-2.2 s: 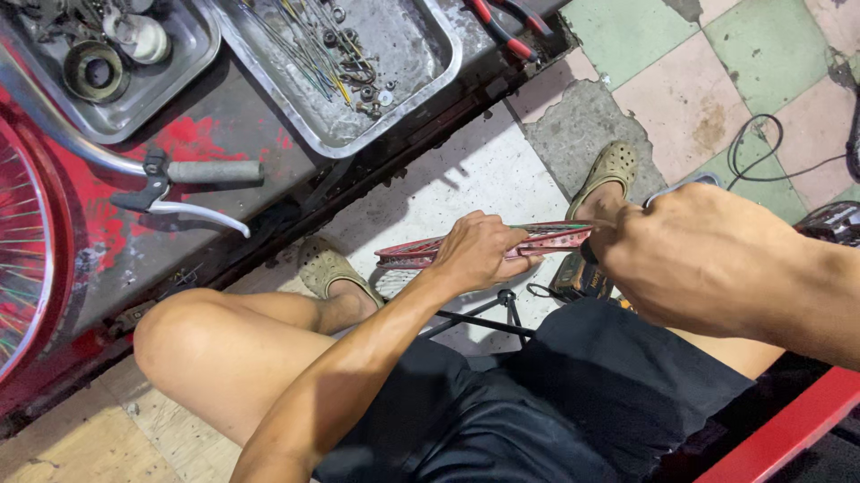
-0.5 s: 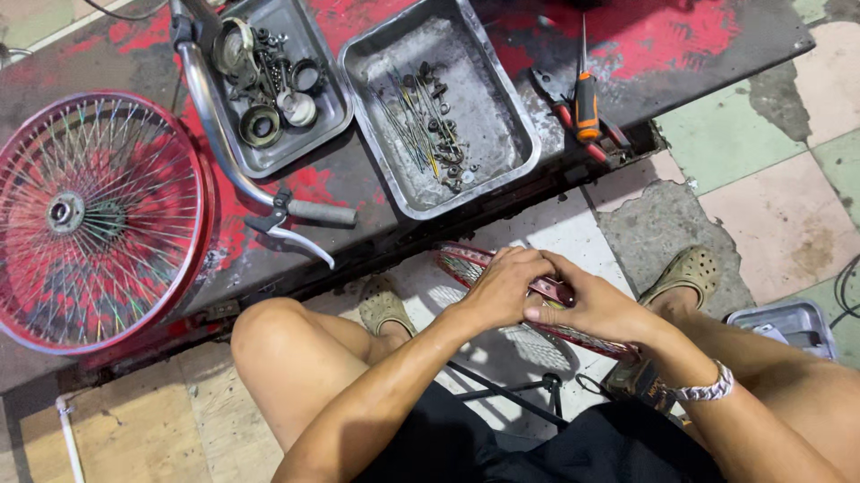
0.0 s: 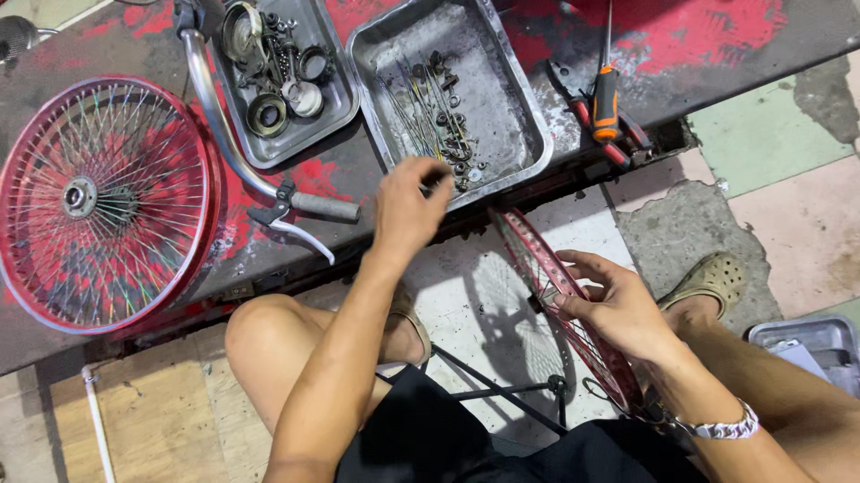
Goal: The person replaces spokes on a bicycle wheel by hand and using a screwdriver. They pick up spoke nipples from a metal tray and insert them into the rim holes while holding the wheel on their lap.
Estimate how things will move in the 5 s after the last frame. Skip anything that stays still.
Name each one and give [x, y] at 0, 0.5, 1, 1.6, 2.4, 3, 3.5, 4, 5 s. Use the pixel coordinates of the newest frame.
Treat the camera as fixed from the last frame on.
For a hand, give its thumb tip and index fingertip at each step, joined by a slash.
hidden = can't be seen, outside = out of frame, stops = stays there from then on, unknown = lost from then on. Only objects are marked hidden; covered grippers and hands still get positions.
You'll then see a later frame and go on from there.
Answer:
small dark red spoked wheel: [562, 309] [569, 283] [573, 278] [592, 267] [605, 260] [606, 261] [605, 261] [603, 261] [587, 264]
thin metal spoke: hidden hidden hidden [513, 311] [539, 292] [549, 283] [549, 275] [546, 275] [529, 278]
left hand: [452, 183]/[445, 174] [442, 123]/[448, 121] [444, 79]/[451, 67] [525, 287]/[523, 285] [524, 307]/[525, 300] [536, 293]/[537, 286] [531, 292]/[534, 285] [528, 289]/[531, 281] [516, 288]/[519, 279]
right hand: [561, 302]/[559, 259] [595, 302]/[585, 252] [604, 289]/[595, 280] [644, 261]/[630, 257] [679, 259]/[671, 247] [674, 258]/[666, 242] [669, 261]/[662, 242] [665, 263]/[655, 244] [632, 294]/[617, 262]

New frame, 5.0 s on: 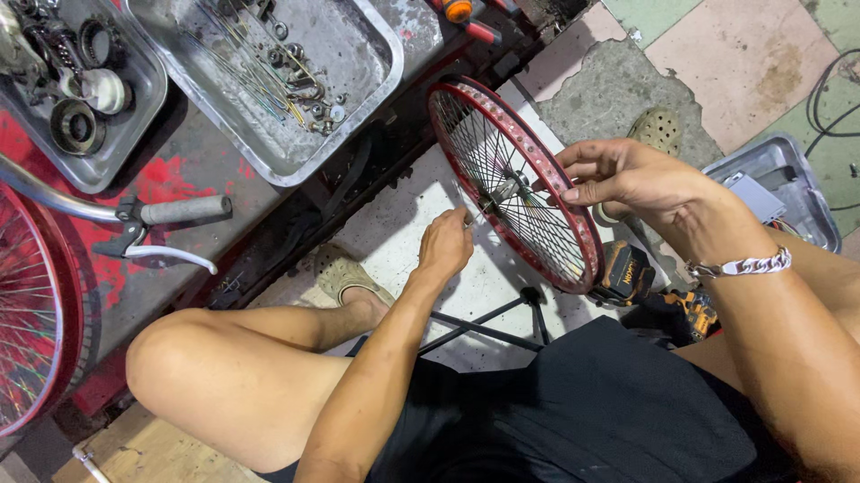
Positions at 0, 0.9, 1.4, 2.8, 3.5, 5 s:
thin metal spoke: [477, 217] [481, 234] [482, 230] [491, 210] [501, 210] hidden
left hand: [466, 232]/[468, 221] [465, 266]/[466, 261] [466, 260]/[469, 255] [488, 219]/[487, 212] [498, 220]/[496, 212] [519, 193]/[515, 182]
right hand: [569, 201]/[545, 171] [572, 171]/[556, 160] [566, 175]/[548, 162] [528, 170]/[526, 173] [541, 152]/[542, 154] [533, 217]/[531, 181]

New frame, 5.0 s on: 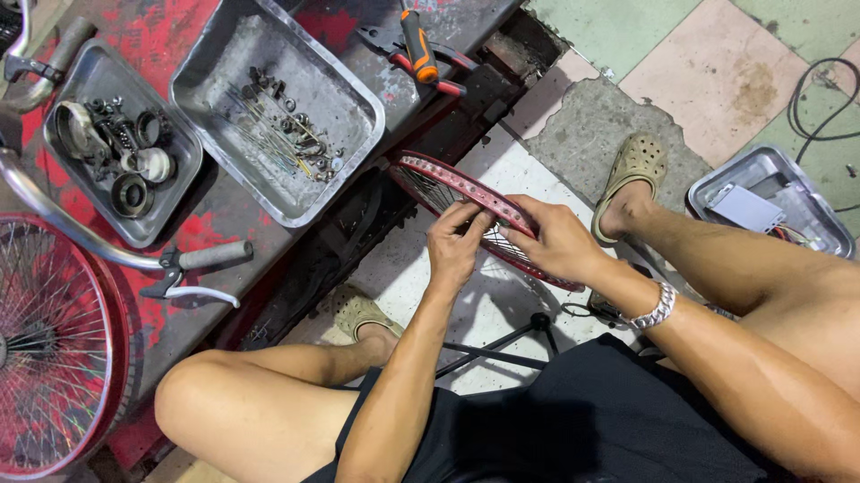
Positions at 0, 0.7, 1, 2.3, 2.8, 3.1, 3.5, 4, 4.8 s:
left hand: [491, 215]/[489, 206] [491, 213]/[488, 205] [490, 212]/[490, 203] [455, 199]/[456, 189] [232, 296]/[229, 262] unknown
right hand: [506, 235]/[502, 203] [506, 230]/[500, 200] [501, 231]/[499, 200] [504, 237]/[493, 207] [504, 234]/[497, 203] [501, 234]/[495, 201] [510, 210]/[498, 193] [523, 183]/[511, 183] [529, 179]/[526, 185]

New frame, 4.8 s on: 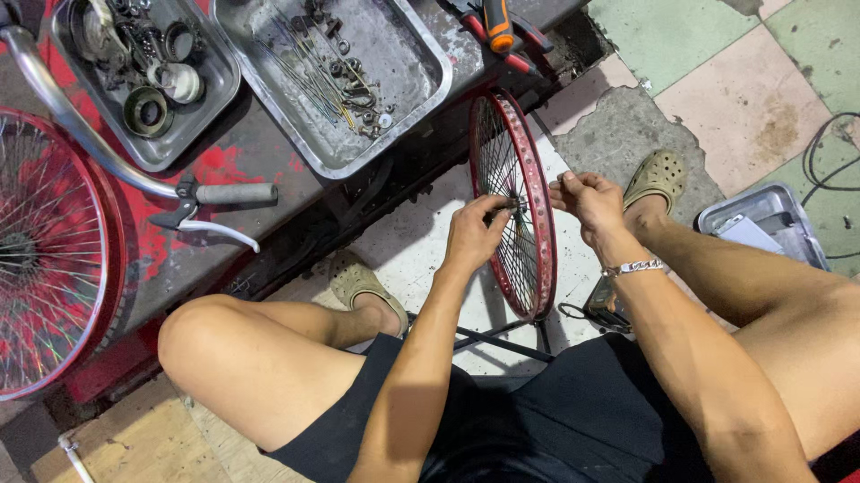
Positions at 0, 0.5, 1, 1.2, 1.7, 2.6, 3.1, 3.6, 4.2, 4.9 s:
small dark red spoked wheel: [513, 204] [528, 200] [527, 202] [527, 204] [533, 190] stops
left hand: [507, 213]/[508, 200] [509, 197]/[509, 185] [530, 187]/[535, 173] [530, 188]/[533, 177] [520, 182]/[521, 166] [531, 171]/[525, 165] [508, 182]/[523, 163] [510, 180]/[526, 162] [515, 181]/[524, 162] [518, 177]/[525, 162]
right hand: [567, 172]/[562, 177] [559, 166]/[555, 164] [572, 169]/[562, 170] [564, 216]/[564, 189] [578, 178]/[567, 162] [576, 173]/[565, 156] stops

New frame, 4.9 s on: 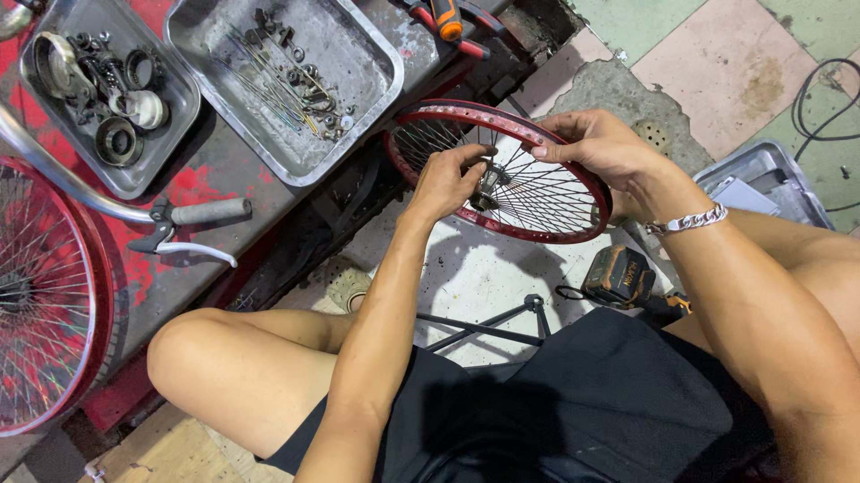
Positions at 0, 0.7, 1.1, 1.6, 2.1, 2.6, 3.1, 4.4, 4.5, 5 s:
left hand: [485, 166]/[491, 150] [484, 165]/[491, 150] [494, 162]/[492, 147] [492, 142]/[481, 134] [493, 144]/[489, 140] [493, 147]/[482, 140] [492, 149]/[483, 138] [495, 147]/[486, 140] [493, 147]/[486, 139] [494, 155]/[490, 151]
right hand: [536, 156]/[528, 139] [535, 155]/[527, 136] [535, 156]/[528, 136] [523, 165]/[519, 143] [522, 168]/[516, 147] [523, 166]/[516, 145] [526, 164]/[522, 141] [533, 165]/[526, 143] [532, 166]/[524, 145] [529, 182]/[522, 158]

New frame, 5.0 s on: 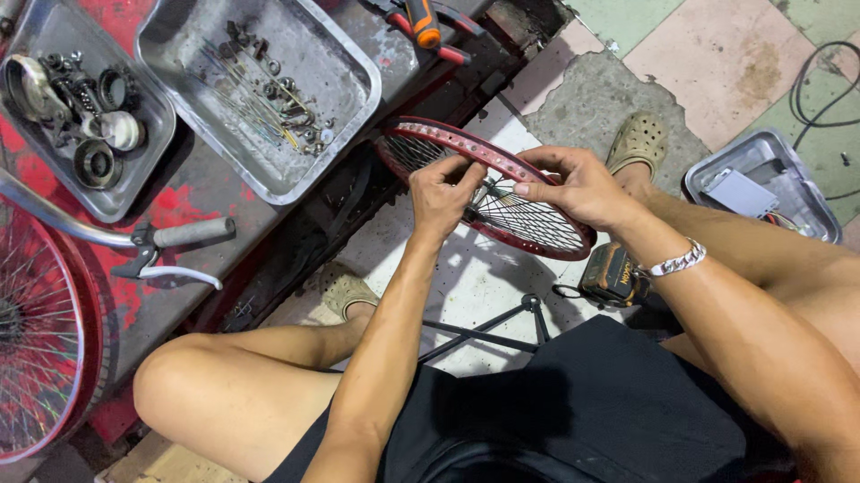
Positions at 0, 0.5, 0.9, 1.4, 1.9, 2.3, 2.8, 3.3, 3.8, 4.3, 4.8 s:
small dark red spoked wheel: [486, 188] [491, 184] [489, 185] [489, 188] [494, 194] [497, 201] [499, 200] [493, 193] [490, 197] [498, 197] [495, 191]
small metal spoke nipple: hidden hidden hidden hidden hidden hidden hidden hidden hidden [452, 120] [471, 156]
left hand: [481, 165]/[478, 161] [475, 173]/[481, 155] [488, 180]/[483, 171] [485, 176]/[479, 169] [485, 191]/[479, 175] [317, 135]/[312, 116] [283, 106]/[277, 89] [303, 146]/[301, 134] [321, 136]/[321, 122] [435, 133]/[443, 113] [465, 161]/[469, 148]
right hand: [518, 192]/[511, 166] [534, 178]/[524, 154] [532, 182]/[523, 157] [523, 187]/[515, 160] [517, 209]/[495, 175] [525, 211]/[501, 175] [527, 217]/[507, 174] [521, 206]/[501, 164] [514, 210]/[495, 167] [504, 216]/[491, 170] [497, 228]/[486, 174]

